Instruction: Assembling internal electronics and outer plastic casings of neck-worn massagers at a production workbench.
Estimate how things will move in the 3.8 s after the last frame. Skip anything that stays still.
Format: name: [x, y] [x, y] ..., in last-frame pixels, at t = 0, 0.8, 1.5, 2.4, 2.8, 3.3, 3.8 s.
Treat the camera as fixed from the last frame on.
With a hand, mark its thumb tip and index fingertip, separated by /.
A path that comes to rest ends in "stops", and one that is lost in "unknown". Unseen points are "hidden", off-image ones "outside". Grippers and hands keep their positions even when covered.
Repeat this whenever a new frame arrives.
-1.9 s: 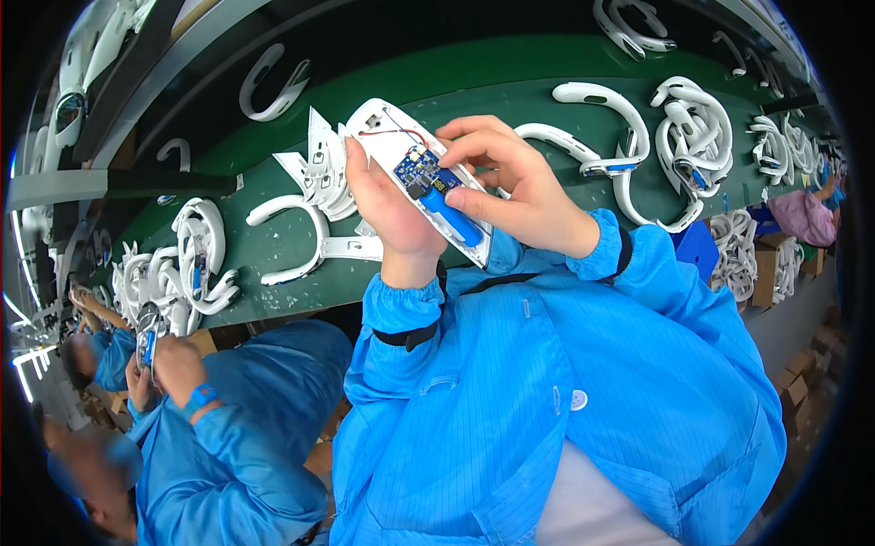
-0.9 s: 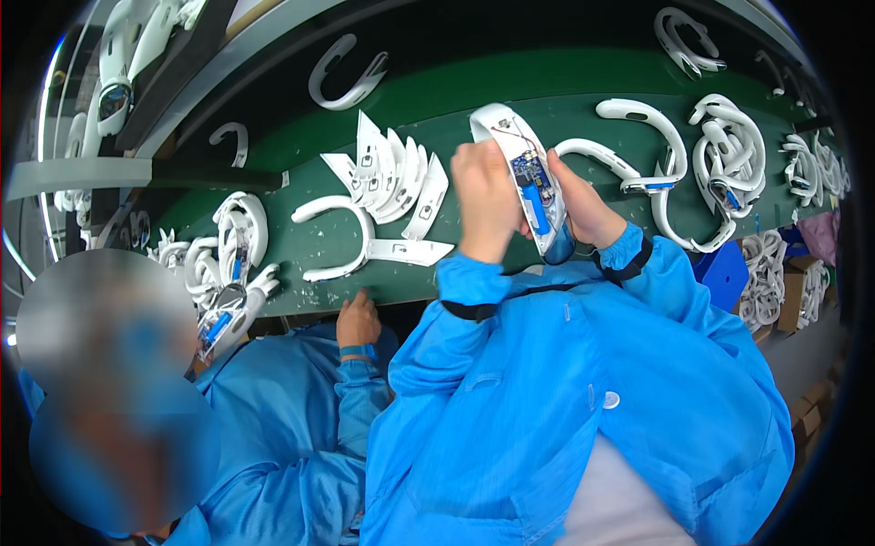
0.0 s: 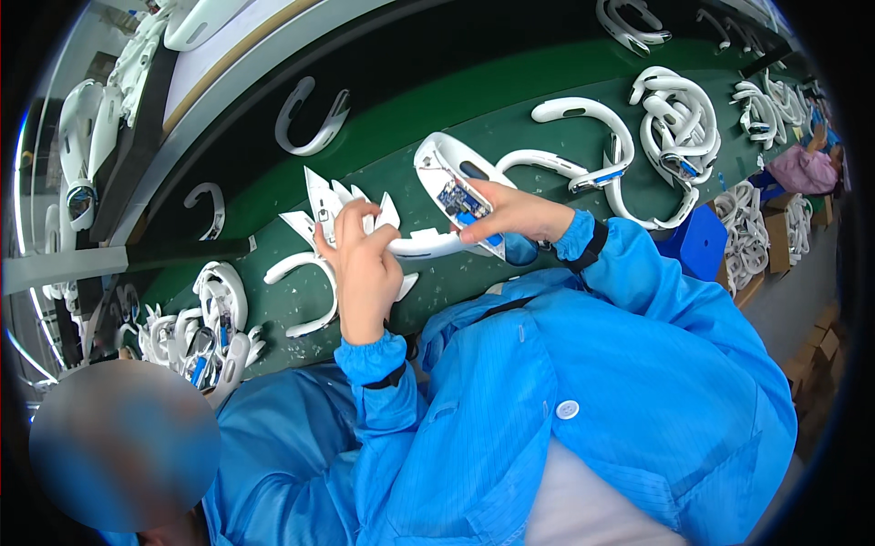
white U-shaped neck massager: [462, 191] [442, 178] [441, 169] [445, 170] [418, 175] [442, 164] [432, 167]
curved white plastic cover: [421, 244] [415, 199] [418, 201] [425, 225] [424, 241] [435, 244] [422, 246]
left hand: [380, 250]/[396, 241] [452, 235]/[385, 198] [465, 239]/[390, 201] [410, 216]/[377, 178] [385, 180]/[399, 190] [395, 167]/[416, 178] [375, 210]/[396, 188]
right hand: [463, 241]/[445, 209] [449, 203]/[416, 186] [458, 214]/[419, 185] [454, 261]/[428, 208] [468, 286]/[428, 234] [472, 282]/[442, 226] [451, 264]/[420, 236]

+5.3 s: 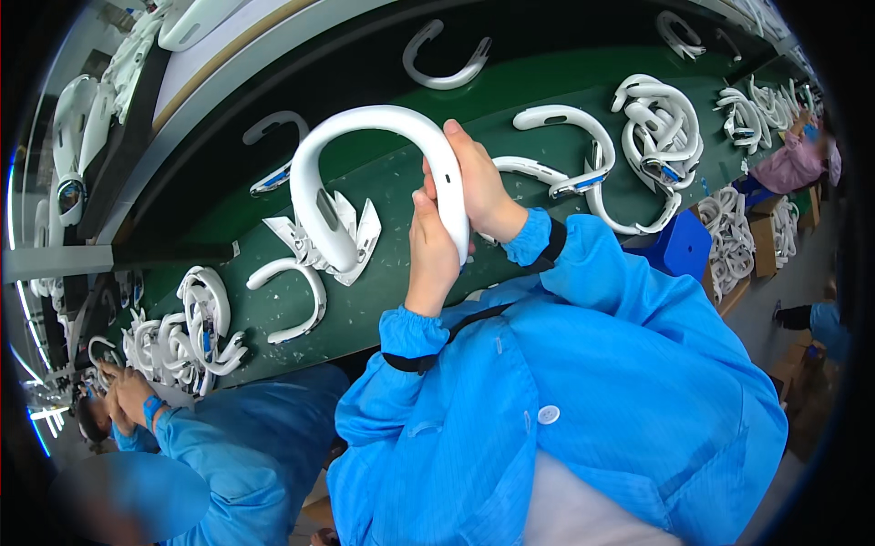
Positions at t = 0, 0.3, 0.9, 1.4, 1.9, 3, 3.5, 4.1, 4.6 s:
white U-shaped neck massager: [396, 130] [397, 144] [356, 106] [337, 41] [457, 26] stops
curved white plastic cover: [451, 198] [444, 199] [383, 190] [378, 96] hidden hidden hidden hidden hidden
white U-shaped neck massager: [283, 143] [283, 143] [283, 143] [283, 143] [308, 127] [401, 172] [368, 201] [358, 218] [358, 217]
left hand: [415, 190]/[447, 176] [404, 191]/[444, 180] [348, 206]/[381, 183] [367, 256]/[375, 257] [383, 259]/[393, 262] [355, 163]/[390, 138] [343, 214]/[355, 164] [334, 225]/[345, 176] [338, 224]/[337, 177]
right hand: [453, 118]/[424, 161] [454, 139]/[425, 164] [410, 209]/[398, 175] [392, 94]/[395, 77] [352, 150]/[351, 145] [481, 203]/[474, 198] [444, 218]/[434, 214] [442, 225]/[429, 217] [436, 222]/[426, 215]

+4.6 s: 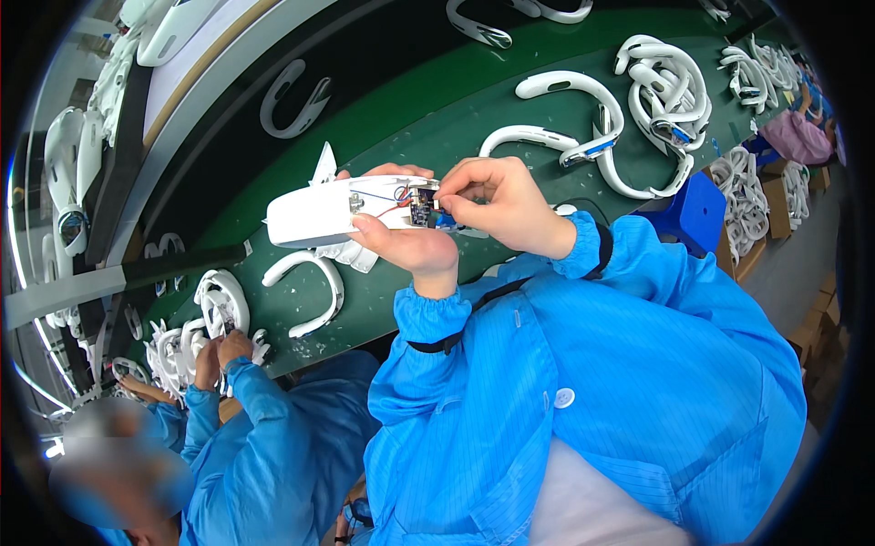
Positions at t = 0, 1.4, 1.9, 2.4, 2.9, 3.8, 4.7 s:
white U-shaped neck massager: [366, 209] [371, 215] [397, 222] [398, 227] [413, 157] [422, 134] [448, 186]
curved white plastic cover: [324, 165] [324, 165] [324, 165] [324, 165] [319, 168] [366, 294] [448, 292]
left hand: [347, 219]/[342, 169] [301, 209]/[332, 172] [325, 189]/[372, 161] [334, 185]/[381, 163] [318, 163]/[309, 161] [346, 314]/[351, 312] [395, 270]/[372, 282]
right hand: [448, 205]/[437, 199] [451, 190]/[446, 186] [431, 232]/[414, 215] [432, 220]/[411, 196] [481, 124]/[436, 167] [438, 159]/[421, 156] [442, 216]/[428, 204]

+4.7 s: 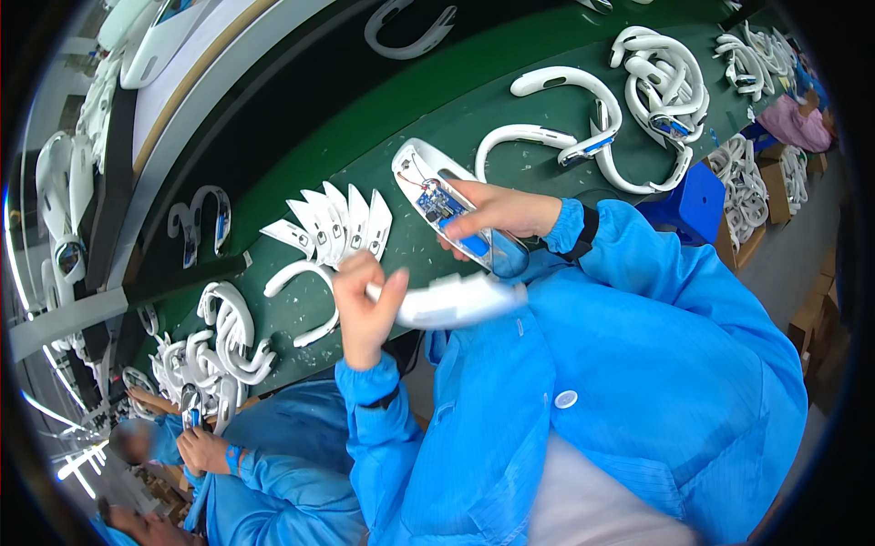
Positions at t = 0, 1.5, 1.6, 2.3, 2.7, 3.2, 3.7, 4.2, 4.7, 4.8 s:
white U-shaped neck massager: [448, 205] [442, 160] [442, 157] [441, 157] [416, 152] [416, 139] [421, 139] [418, 163] [457, 176] [453, 147]
curved white plastic cover: [451, 302] [420, 184] [419, 182] [440, 194] [420, 224] [413, 246] [420, 237] [433, 232] [489, 223] [514, 232]
left hand: [396, 282]/[375, 295] [419, 213]/[394, 190] [421, 210]/[395, 186] [405, 201]/[391, 164] [370, 161]/[401, 176] [365, 158]/[402, 195] [366, 142]/[401, 184] [373, 186]/[416, 172] [398, 176]/[400, 156] [422, 191]/[463, 176]
right hand: [442, 226]/[427, 213] [438, 184]/[402, 163] [438, 184]/[403, 161] [444, 212]/[415, 176] [440, 277]/[409, 230] [432, 259]/[401, 231] [441, 254]/[413, 211] [455, 242]/[416, 219] [454, 192]/[435, 171] [480, 137]/[452, 173]

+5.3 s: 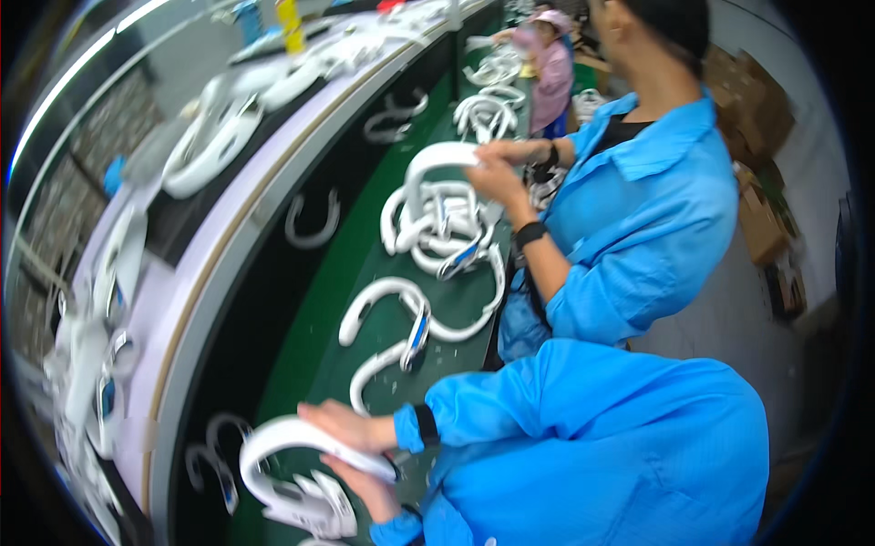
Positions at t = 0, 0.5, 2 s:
white U-shaped neck massager: [308, 437] [310, 383] [253, 293]
curved white plastic cover: [355, 457] [365, 415] [265, 326]
left hand: [321, 453]/[338, 424] [336, 422]/[355, 399] [328, 493]/[336, 490]
right hand: [302, 406]/[317, 435] [330, 373]/[330, 399] [291, 337]/[277, 321]

